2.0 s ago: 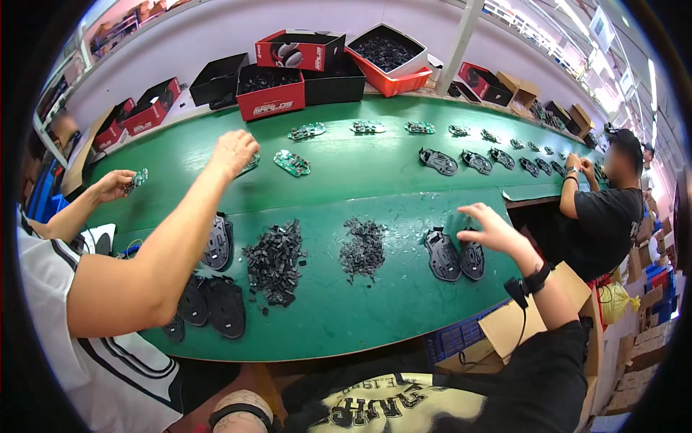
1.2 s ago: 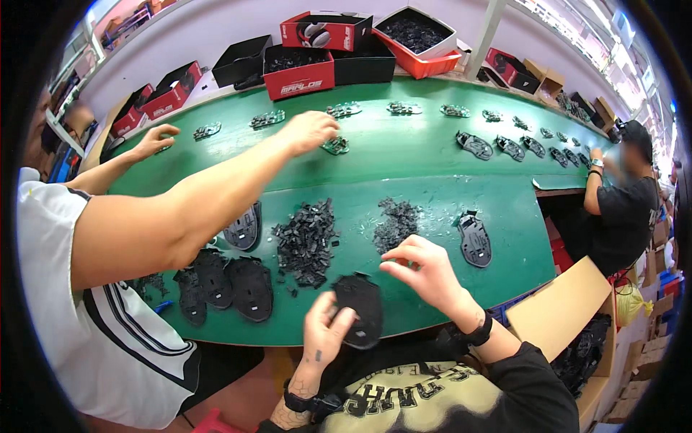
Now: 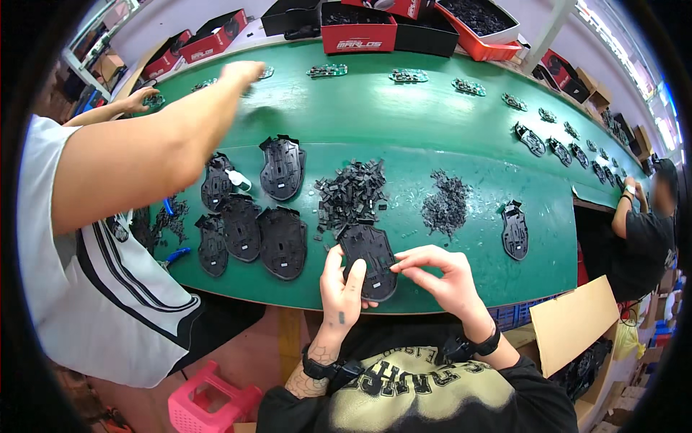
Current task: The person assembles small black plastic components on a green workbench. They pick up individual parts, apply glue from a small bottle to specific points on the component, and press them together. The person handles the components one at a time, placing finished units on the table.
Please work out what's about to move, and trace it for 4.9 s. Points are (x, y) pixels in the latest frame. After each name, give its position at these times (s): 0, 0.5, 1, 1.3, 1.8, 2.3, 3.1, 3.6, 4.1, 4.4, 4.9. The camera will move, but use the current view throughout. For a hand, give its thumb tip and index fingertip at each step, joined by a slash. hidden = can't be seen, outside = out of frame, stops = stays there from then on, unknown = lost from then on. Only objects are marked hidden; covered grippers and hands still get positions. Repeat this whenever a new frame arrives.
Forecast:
black plastic mouse base: (369, 261) (369, 262) (364, 263) (356, 255) (355, 256) (418, 220) (497, 128) (526, 134) stops
black plastic mouse base: (515, 231) (515, 231) (515, 231) (515, 231) (515, 231) (515, 231) (515, 231) (517, 228) (419, 283) (386, 272) (383, 267)
left hand: (361, 259)/(359, 245) (363, 259)/(359, 248) (360, 260)/(356, 248) (351, 253)/(348, 240) (353, 257)/(345, 240) (390, 247)/(372, 215) (370, 257)/(362, 234) (372, 265)/(371, 241) (422, 283)/(414, 259) (376, 267)/(373, 265) (372, 265)/(372, 246)
right hand: (407, 274)/(402, 265) (396, 277)/(396, 268) (389, 278)/(393, 269) (390, 205)/(393, 200) (386, 250)/(387, 246) (423, 215)/(414, 204) (500, 118)/(502, 118) (507, 216)/(510, 195) (445, 271)/(444, 246) (482, 194)/(481, 186) (449, 247)/(448, 242)

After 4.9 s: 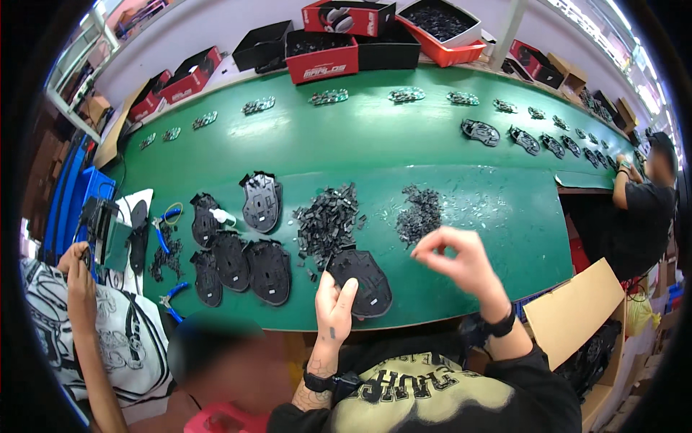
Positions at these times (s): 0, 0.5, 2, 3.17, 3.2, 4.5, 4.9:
black plastic mouse base: (360, 283) (361, 284) (355, 277) (446, 130) (443, 133) (447, 142) (447, 142)
small white glue bottle: (224, 218) (224, 218) (224, 218) (224, 218) (224, 218) (369, 241) (421, 262)
left hand: (352, 282)/(351, 264) (355, 280)/(354, 257) (348, 276)/(343, 254) (272, 315)/(258, 294) (270, 317)/(256, 297) (268, 256)/(250, 229) (259, 255)/(244, 238)
right hand: (423, 257)/(421, 252) (395, 296)/(389, 288) (370, 219)/(370, 215) (445, 124)/(446, 121) (447, 126)/(447, 123) (375, 241)/(362, 211) (431, 253)/(418, 251)

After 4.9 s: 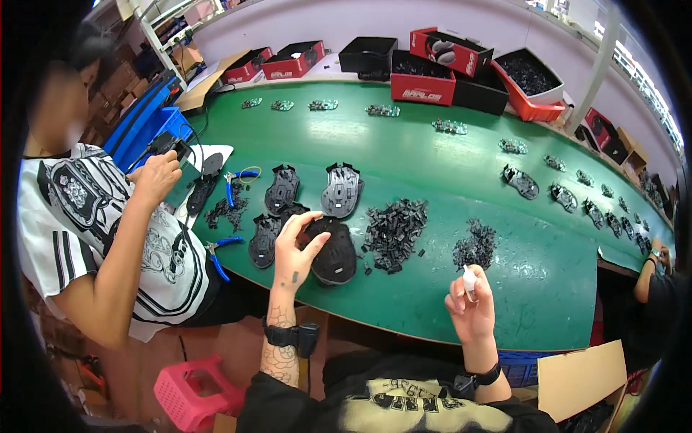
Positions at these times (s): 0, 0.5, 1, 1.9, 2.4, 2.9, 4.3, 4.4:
small white glue bottle: (470, 283) (464, 315) (462, 323) (461, 325) (461, 324) (466, 321) (546, 276) (545, 276)
black plastic mouse base: (333, 250) (415, 293) (419, 296) (420, 297) (422, 297) (423, 297) (489, 171) (489, 171)
left hand: (327, 235)/(319, 215) (415, 275)/(407, 242) (420, 279)/(413, 246) (420, 279)/(414, 247) (421, 280)/(415, 248) (422, 278)/(417, 248) (344, 236)/(341, 211) (337, 242)/(334, 216)
right hand: (481, 278)/(469, 275) (452, 319)/(454, 314) (441, 320)/(454, 318) (442, 318)/(456, 323) (434, 323)/(456, 319) (441, 318)/(458, 318) (558, 265)/(548, 269) (558, 265)/(547, 269)

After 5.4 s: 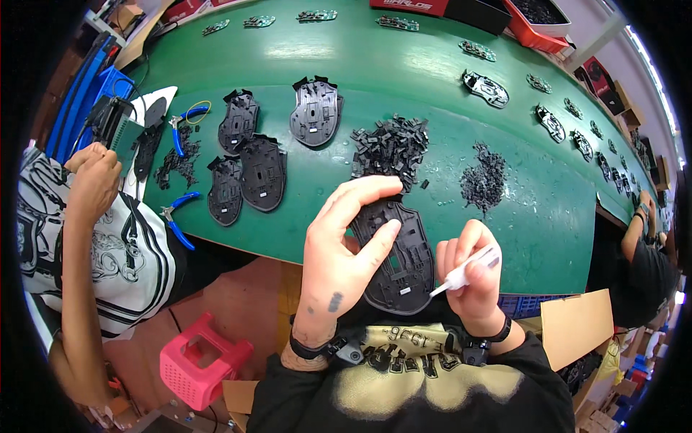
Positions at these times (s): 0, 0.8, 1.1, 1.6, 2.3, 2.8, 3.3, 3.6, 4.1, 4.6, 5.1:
small white glue bottle: (469, 270) (470, 305) (470, 306) (475, 302) (551, 223) (548, 228) (547, 232) (517, 269) (514, 336) (509, 341) (513, 346)
black plastic mouse base: (395, 255) (404, 268) (406, 272) (412, 275) (417, 62) (473, 78) stops
black plastic mouse base: (316, 110) (316, 110) (316, 110) (316, 110) (316, 110) (316, 110) (305, 99) (381, 218) (444, 288) (448, 296) (455, 298)
left hand: (395, 229)/(392, 187) (401, 237)/(406, 197) (404, 241)/(410, 198) (407, 241)/(412, 201) (389, 53)/(375, 45) (354, 83)/(349, 60) (296, 81)/(287, 66) (377, 182)/(361, 144) (445, 260)/(433, 214) (447, 271)/(435, 222) (453, 272)/(445, 222)
right hand: (470, 268)/(462, 259) (437, 299)/(460, 292) (438, 299)/(462, 293) (449, 297)/(471, 289) (562, 215)/(552, 221) (561, 221)/(550, 226) (564, 221)/(551, 228) (532, 260)/(516, 255) (487, 330)/(507, 321) (481, 333)/(504, 327) (483, 337)/(505, 333)

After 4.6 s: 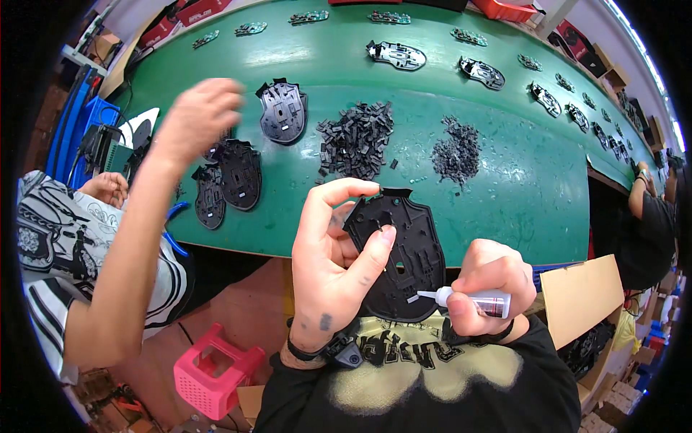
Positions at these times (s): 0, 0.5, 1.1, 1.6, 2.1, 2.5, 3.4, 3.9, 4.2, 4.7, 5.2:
small white glue bottle: (472, 301) (477, 306) (489, 269) (436, 251) (487, 188) (517, 172) (532, 166) (516, 168) (500, 174) (448, 248) (433, 274)
black plastic mouse base: (398, 257) (405, 259) (403, 245) (400, 233) (401, 188) (320, 52) (350, 44) stops
black plastic mouse base: (281, 110) (281, 110) (281, 110) (281, 110) (281, 110) (281, 110) (279, 110) (281, 117) (263, 102) (336, 233) (334, 238)
left hand: (389, 231)/(367, 185) (396, 232)/(377, 184) (392, 217)/(370, 175) (378, 206)/(367, 169) (368, 172)/(346, 130) (298, 57)/(290, 43) (268, 110)/(260, 98) (282, 102)/(274, 88) (261, 92)/(251, 79) (342, 207)/(334, 176) (346, 214)/(335, 176)
right hand: (440, 294)/(463, 285) (443, 298)/(464, 292) (459, 279)/(476, 247) (409, 249)/(414, 236) (458, 188)/(461, 174) (503, 160)/(506, 158) (538, 168)/(535, 154) (533, 171)/(518, 156) (517, 173)/(497, 163) (435, 244)/(440, 235) (398, 271)/(427, 264)

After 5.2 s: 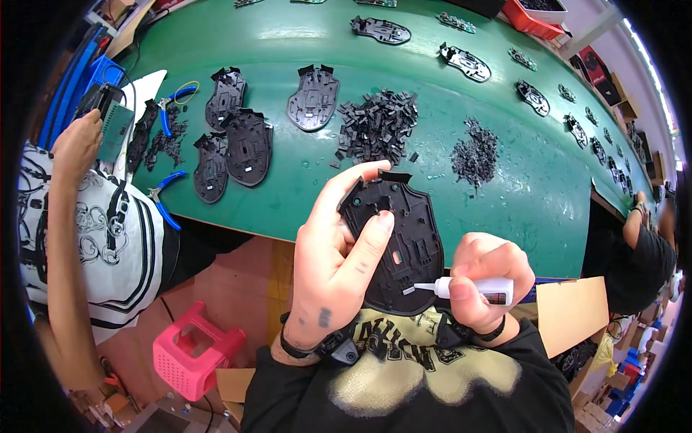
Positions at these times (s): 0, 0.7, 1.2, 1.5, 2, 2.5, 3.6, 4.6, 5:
small white glue bottle: (474, 289) (523, 237) (550, 198) (549, 197) (554, 200) (540, 202) (471, 291) (538, 192) (541, 192)
black plastic mouse base: (397, 245) (394, 209) (317, 20) (312, 34) (333, 26) stops
black plastic mouse base: (314, 99) (314, 99) (314, 99) (314, 99) (312, 101) (330, 118) (395, 243) (276, 38) (279, 31)
left hand: (388, 212)/(376, 166) (373, 175)/(370, 136) (298, 21)/(285, 18) (301, 31)/(285, 33) (317, 82)/(315, 63) (328, 93)/(318, 66) (392, 219)/(376, 160) (266, 30)/(255, 25) (266, 29)/(254, 28)
right hand: (437, 282)/(467, 277) (554, 220)/(528, 220) (568, 193)/(556, 195) (567, 194)/(556, 194) (569, 194)/(559, 195) (555, 188)/(541, 195) (438, 280)/(465, 277) (560, 184)/(550, 187) (558, 188)/(547, 191)

